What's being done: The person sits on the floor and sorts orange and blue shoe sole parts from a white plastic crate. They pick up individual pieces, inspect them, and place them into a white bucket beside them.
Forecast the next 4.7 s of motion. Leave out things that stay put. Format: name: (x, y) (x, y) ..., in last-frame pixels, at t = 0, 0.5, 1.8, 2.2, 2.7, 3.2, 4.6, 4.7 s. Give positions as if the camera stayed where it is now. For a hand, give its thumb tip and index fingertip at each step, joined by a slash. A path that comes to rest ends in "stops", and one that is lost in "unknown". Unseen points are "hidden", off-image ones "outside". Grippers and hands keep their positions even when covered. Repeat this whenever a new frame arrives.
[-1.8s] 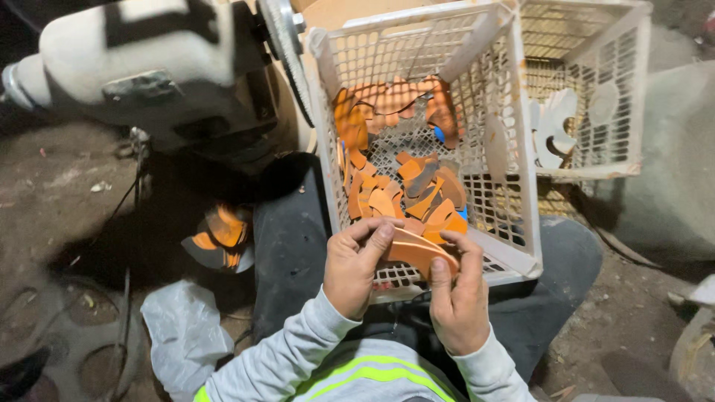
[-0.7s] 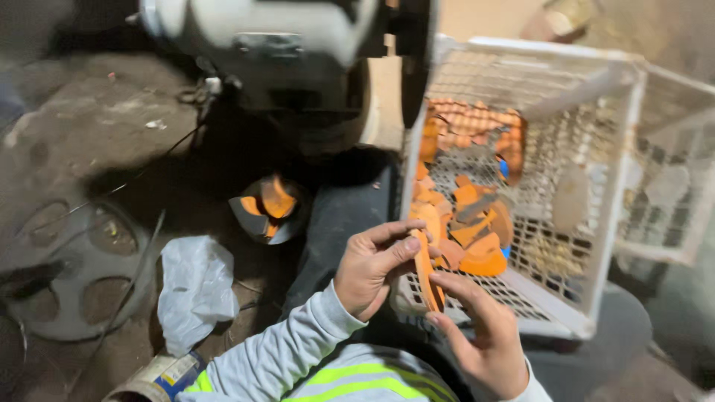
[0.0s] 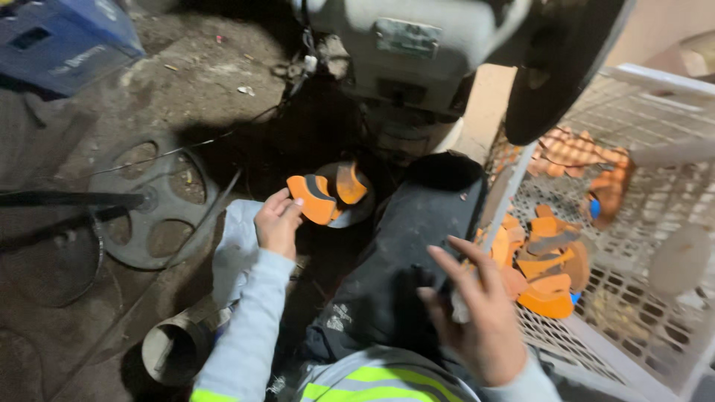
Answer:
stack of curved orange sole pieces: (312, 201) (317, 197) (330, 199) stops
flat orange sole piece: hidden hidden hidden hidden (532, 257) (565, 224) hidden hidden
left hand: (300, 200)/(294, 186) (308, 193)/(300, 182) (530, 224)/(528, 218) (550, 212)/(570, 204) (505, 254)/(513, 244) (546, 233)/(566, 211) outside outside
right hand: (427, 293)/(437, 249) (519, 292)/(528, 264) (588, 335)/(607, 320) (567, 314)/(570, 304) (516, 246)/(511, 233) (580, 302)/(583, 297) outside outside

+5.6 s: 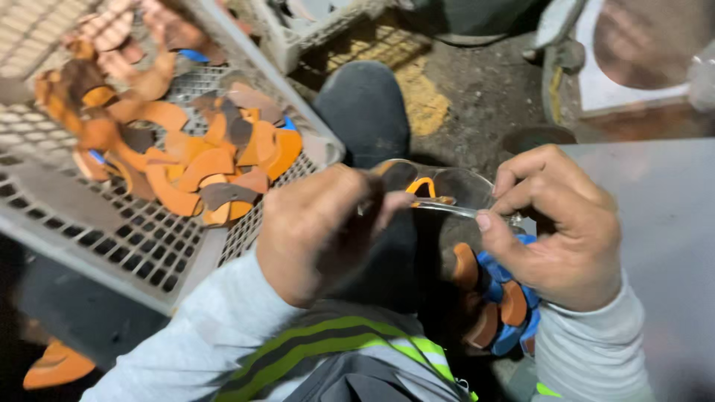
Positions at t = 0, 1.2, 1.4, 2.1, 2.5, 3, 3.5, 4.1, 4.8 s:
stack of orange and gray sole pieces: hidden hidden hidden hidden (158, 157) (188, 204) (220, 233) (212, 253) (202, 298)
left hand: (401, 201)/(379, 190) (202, 268)/(190, 254) (270, 259)/(255, 245) (262, 269)/(253, 254) (110, 261)/(77, 234) (194, 237)/(194, 236) (237, 279)/(196, 273) (221, 292)/(199, 276) (209, 345)/(209, 303)
right hand: (476, 218)/(493, 212) (396, 24)/(403, 21) (176, 79)/(177, 65) (195, 125)/(194, 94) (152, 158)/(137, 137) (228, 224)/(218, 198) (227, 186)/(202, 179) (230, 239)/(210, 210) (217, 169)/(196, 134)

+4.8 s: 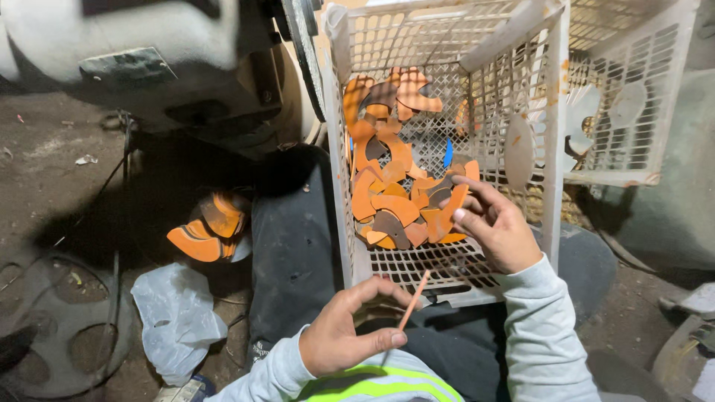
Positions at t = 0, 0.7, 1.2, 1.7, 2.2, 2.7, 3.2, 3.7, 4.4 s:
stack of orange and gray sole pieces: (413, 301) (409, 277) (407, 290) (411, 231) (328, 215) (341, 227) (335, 224) (374, 221) (409, 249)
left hand: (403, 341)/(408, 306) (404, 301)/(403, 274) (385, 287)/(406, 277) (401, 266)/(401, 235) (327, 252)/(323, 221) (336, 264)/(332, 236) (335, 260)/(330, 232) (376, 259)/(366, 215) (410, 284)/(411, 243)
right hand: (458, 216)/(455, 181) (424, 275)/(421, 240) (467, 258)/(453, 240) (547, 227)/(536, 210) (448, 186)/(463, 167) (406, 173)/(393, 156) (392, 162)/(399, 137) (425, 204)/(429, 202) (419, 260)/(420, 241)

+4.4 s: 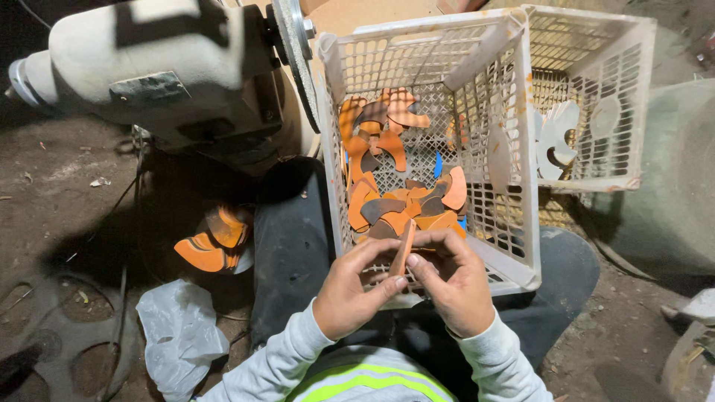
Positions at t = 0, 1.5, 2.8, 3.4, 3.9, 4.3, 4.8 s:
stack of orange and gray sole pieces: (402, 250) (401, 237) (414, 322) (399, 298) (367, 231) (400, 243) (394, 256)
left hand: (403, 282)/(403, 244) (407, 264)/(400, 234) (398, 351)/(414, 312) (389, 323)/(399, 289) (357, 245)/(372, 221) (393, 262)/(403, 239) (388, 269)/(400, 247)
right hand: (412, 261)/(412, 243) (450, 198)/(462, 193) (366, 182)/(368, 167) (366, 168)/(372, 173) (432, 200)/(429, 186) (420, 275)/(420, 255) (415, 283)/(416, 263)

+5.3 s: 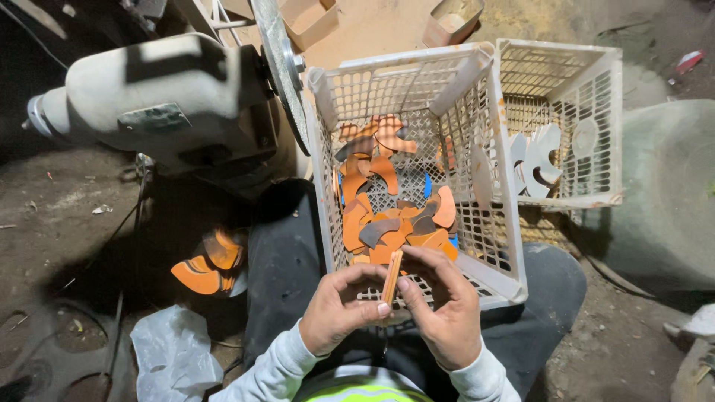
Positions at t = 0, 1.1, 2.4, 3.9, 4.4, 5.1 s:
stack of orange and gray sole pieces: (391, 279) (427, 258) (403, 260) (392, 251) (341, 259) (305, 286)
left hand: (385, 306)/(392, 276) (417, 292)/(414, 266) (392, 270)/(389, 249) (383, 256)/(391, 249) (332, 275)/(349, 241) (273, 269)/(290, 248)
right hand: (401, 283)/(406, 249) (441, 249)/(448, 233) (426, 257)/(426, 248) (399, 263)/(396, 252) (344, 300)/(333, 259) (316, 332)/(293, 292)

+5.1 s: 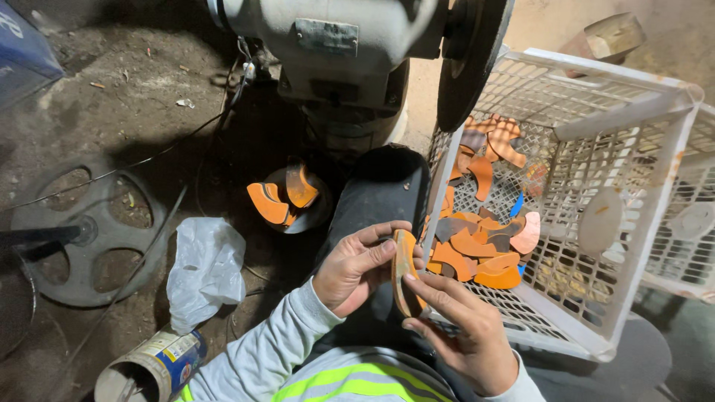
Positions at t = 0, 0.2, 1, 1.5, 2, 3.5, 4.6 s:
stack of orange and gray sole pieces: (406, 271) (394, 268) (307, 179) (310, 185) stops
bunch of orange sole pieces: hidden hidden hidden hidden hidden (552, 282) (532, 276)
left hand: (388, 244)/(406, 228) (379, 239)/(398, 223) (298, 169)/(294, 158) (295, 172)/(290, 162) (325, 164)/(321, 153) (474, 219)/(475, 219) (538, 236)/(532, 250)
right hand: (411, 324)/(408, 276) (396, 318)/(392, 275) (471, 272)/(477, 245) (507, 259)/(510, 239) (508, 268)/(512, 244) (569, 288)/(562, 263) (523, 305)/(539, 285)

